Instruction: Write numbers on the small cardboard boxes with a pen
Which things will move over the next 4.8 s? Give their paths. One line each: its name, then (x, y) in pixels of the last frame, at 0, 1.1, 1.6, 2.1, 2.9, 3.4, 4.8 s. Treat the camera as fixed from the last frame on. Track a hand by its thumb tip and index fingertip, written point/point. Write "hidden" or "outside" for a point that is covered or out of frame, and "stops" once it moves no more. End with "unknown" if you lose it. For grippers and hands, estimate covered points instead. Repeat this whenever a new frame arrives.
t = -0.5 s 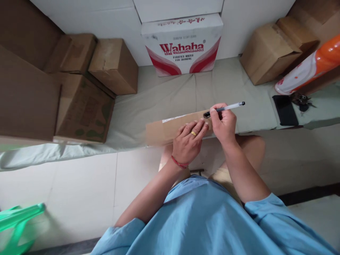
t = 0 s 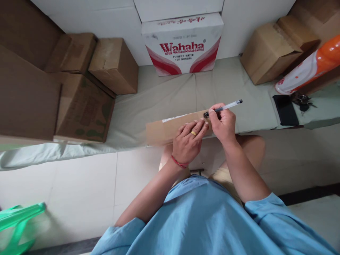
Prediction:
black and white pen: (225, 108) (240, 108) (239, 113) (231, 105) stops
black smartphone: (286, 110) (286, 110) (286, 110) (286, 110) (288, 108) (275, 121) (218, 108)
left hand: (200, 134)/(209, 123) (200, 135)/(209, 124) (199, 134)/(207, 124) (199, 134)/(208, 124) (199, 134)/(208, 124) (198, 137)/(204, 129) (177, 136)/(168, 118)
right hand: (210, 109)/(209, 114) (224, 105)/(222, 109) (239, 117)/(237, 112) (262, 117)/(288, 112) (273, 114)/(295, 114) (252, 126)/(265, 123) (206, 134)/(224, 114)

